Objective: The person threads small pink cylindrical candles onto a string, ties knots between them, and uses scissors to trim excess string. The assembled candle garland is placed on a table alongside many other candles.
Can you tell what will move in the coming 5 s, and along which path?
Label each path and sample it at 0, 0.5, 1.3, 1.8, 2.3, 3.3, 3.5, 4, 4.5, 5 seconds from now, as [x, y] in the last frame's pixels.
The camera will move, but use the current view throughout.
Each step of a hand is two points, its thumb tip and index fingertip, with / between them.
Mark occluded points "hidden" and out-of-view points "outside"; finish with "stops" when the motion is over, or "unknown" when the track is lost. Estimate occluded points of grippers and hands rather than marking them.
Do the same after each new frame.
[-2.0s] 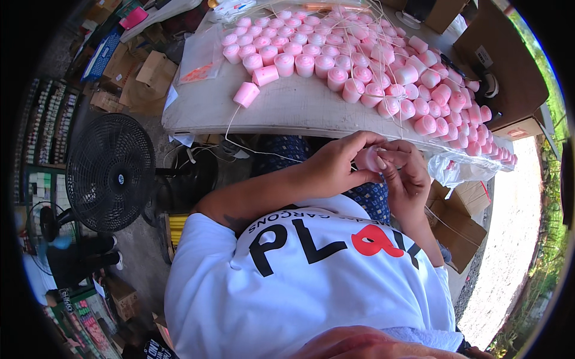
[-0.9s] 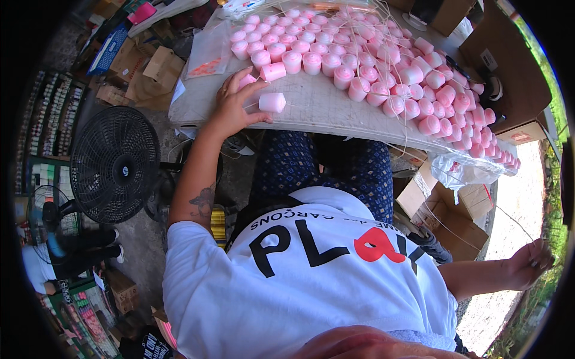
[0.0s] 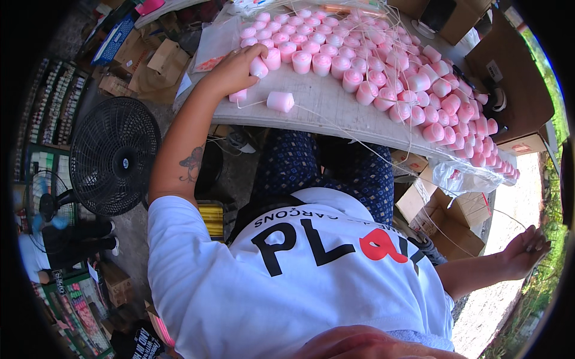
pink cylindrical candle: [258, 67] [202, 60] [208, 76] stops
pink cylindrical candle: [238, 94] [221, 99] [217, 92] stops
pink cylindrical candle: [280, 101] [280, 101] [273, 135] [279, 133] [268, 78] [268, 73] stops
white string: [386, 160] [377, 157] [405, 178] [408, 157] [410, 139] [352, 116] stops
left hand: [258, 78]/[264, 54] [210, 59]/[196, 54] [285, 141]/[281, 105] [274, 142]/[276, 117] [262, 85]/[266, 59] [322, 271]/[287, 269] [123, 304]/[107, 259] [342, 184]/[341, 171] [283, 162]/[262, 174] [300, 162]/[296, 148]

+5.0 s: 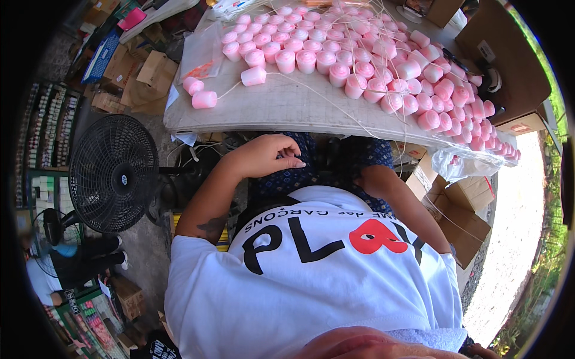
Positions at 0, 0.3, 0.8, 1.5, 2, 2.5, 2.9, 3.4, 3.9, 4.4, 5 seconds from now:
pink cylindrical candle: [286, 61] [286, 61] [286, 61] [322, 103] [337, 132] [339, 133] [332, 124] [333, 123] [334, 130] [339, 136] [345, 141]
white string: [341, 111] [341, 111] [341, 111] [359, 121] [366, 124] stops
left hand: [295, 162]/[290, 148] [266, 85]/[255, 64] [278, 78]/[268, 57] [323, 117]/[323, 80] [337, 145]/[347, 115] [335, 149]/[348, 119] [331, 128]/[336, 104] [334, 133]/[333, 103] [332, 142]/[338, 108] [336, 146]/[352, 116] [346, 160]/[351, 117]
right hand: [356, 181]/[364, 180] [351, 173]/[358, 173] [350, 162]/[347, 157] [382, 143]/[381, 135] [375, 148]/[378, 140] [376, 149]/[379, 140] [373, 150]/[377, 143] [366, 153]/[370, 145] [374, 149]/[377, 141] [367, 153]/[364, 140] [361, 162]/[365, 132]

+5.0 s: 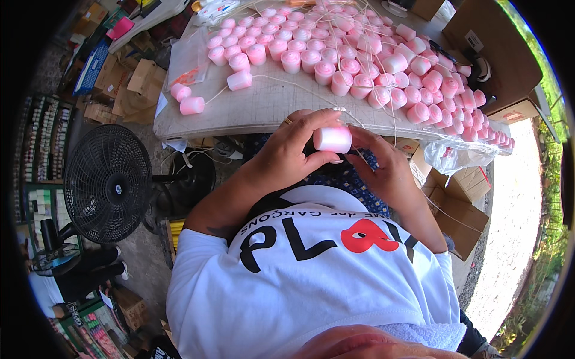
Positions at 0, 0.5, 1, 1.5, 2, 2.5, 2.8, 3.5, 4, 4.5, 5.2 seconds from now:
pink cylindrical candle: [332, 139] [339, 142] [293, 111] [315, 128] [316, 127] [330, 136] [331, 139] [334, 139] [341, 138] [265, 78] [265, 99]
white string: [353, 118] [330, 105] [340, 114] [349, 117] [350, 117] [352, 119] [352, 119] [342, 112] [278, 118] [135, 155] [240, 144]
left hand: [335, 158]/[336, 114] [339, 157]/[338, 122] [309, 120]/[292, 83] [328, 145]/[321, 101] [332, 143]/[332, 108] [341, 155]/[341, 117] [342, 167]/[339, 120] [343, 166]/[327, 104] [218, 103]/[223, 86] [48, 265]/[44, 248] [345, 149]/[353, 119]
right hand: [350, 159]/[352, 128] [341, 161]/[350, 123] [379, 138]/[380, 128] [367, 144]/[369, 134] [361, 159]/[358, 146] [357, 150]/[353, 136] [357, 150]/[355, 135] [341, 165]/[346, 125] [343, 155]/[350, 124] [282, 88]/[274, 67] [366, 139]/[349, 130]

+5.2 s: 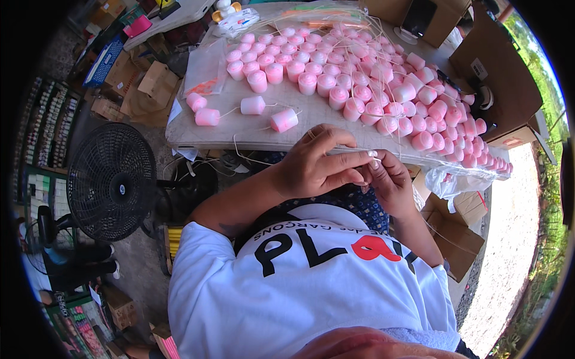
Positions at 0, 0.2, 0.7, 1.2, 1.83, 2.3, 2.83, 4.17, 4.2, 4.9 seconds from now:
pink cylindrical candle: [284, 120] [296, 125] [302, 102] stops
pink cylindrical candle: [257, 81] [257, 81] [259, 78] [285, 92] [330, 136] [333, 137] [344, 143] [344, 167] [346, 167] [312, 129]
white string: [256, 161] [322, 188] [346, 177] [346, 170] [346, 168] [341, 165] [348, 168] [334, 200] [335, 200] [175, 173]
left hand: [355, 173]/[364, 147] [308, 135]/[307, 112] [271, 83]/[254, 67] [294, 103]/[285, 77] [322, 146]/[340, 118] [322, 147]/[341, 119] [329, 151]/[349, 126] [344, 177]/[348, 143] [345, 176]/[348, 144] [53, 241]/[50, 232]
right hand: [373, 164]/[358, 155] [408, 157]/[390, 139] [412, 165]/[412, 159] [383, 162]/[387, 155] [363, 167]/[367, 159] [354, 175]/[358, 166] [358, 164]/[362, 154] [338, 185]/[348, 140] [337, 186]/[347, 141] [317, 138]/[312, 112]

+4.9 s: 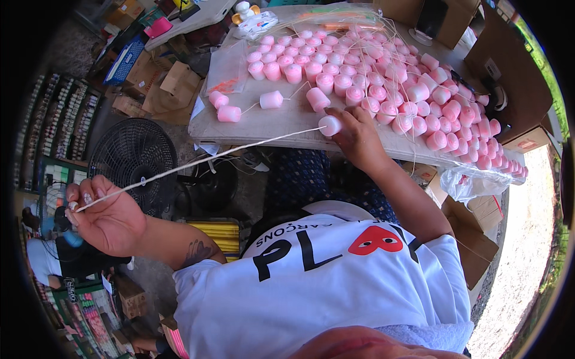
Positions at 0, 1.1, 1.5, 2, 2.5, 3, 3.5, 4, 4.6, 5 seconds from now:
pink cylindrical candle: [330, 125] [343, 105] stops
pink cylindrical candle: [324, 83] [324, 83] [324, 83] [321, 75] [335, 119] [329, 116] [342, 125] [345, 128] [335, 128] [331, 122]
white string: [198, 162] [366, 192] [374, 161] [370, 143] [361, 142] [362, 144] [362, 145] [363, 145] [369, 139] [366, 145]
left hand: [72, 216]/[70, 207] [379, 156]/[384, 150] [319, 91]/[310, 72] [327, 87]/[312, 71] [334, 131]/[325, 105] [328, 130]/[326, 102] [334, 136]/[344, 112] [336, 138]/[352, 117] [339, 144]/[343, 117] [348, 142]/[350, 132]
right hand: [335, 136]/[331, 110] [398, 170]/[381, 159] [383, 165]/[377, 160] [385, 159]/[386, 153] [378, 162]/[380, 154] [378, 163]/[381, 157] [377, 163]/[379, 156] [375, 162]/[378, 153] [386, 157]/[386, 147] [381, 157]/[383, 151]

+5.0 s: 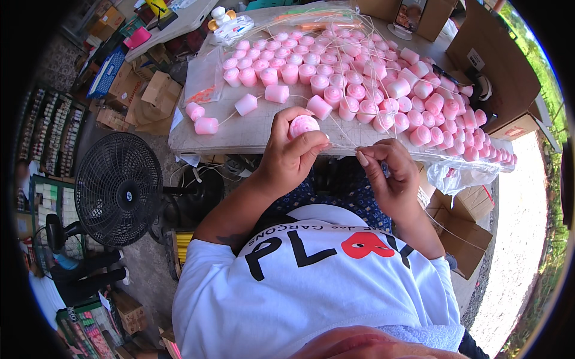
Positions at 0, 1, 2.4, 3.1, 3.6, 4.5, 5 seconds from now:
pink cylindrical candle: [304, 128] [319, 143] [321, 150] [342, 157] [307, 128] [295, 105] hidden
white string: [344, 147] [347, 148] [345, 157] [363, 173] [183, 166] [325, 194] [343, 172]
left hand: [326, 146]/[327, 135] [328, 151]/[324, 119] [331, 175]/[312, 125] [325, 156]/[335, 138] [62, 225]/[71, 214] [324, 141]/[328, 135] [332, 110]/[331, 88]
right hand: [361, 159]/[363, 152] [358, 162]/[364, 158] [348, 167]/[350, 156] [334, 177]/[345, 140] [312, 138]/[306, 112] [357, 160]/[342, 164] [372, 154]/[368, 151]

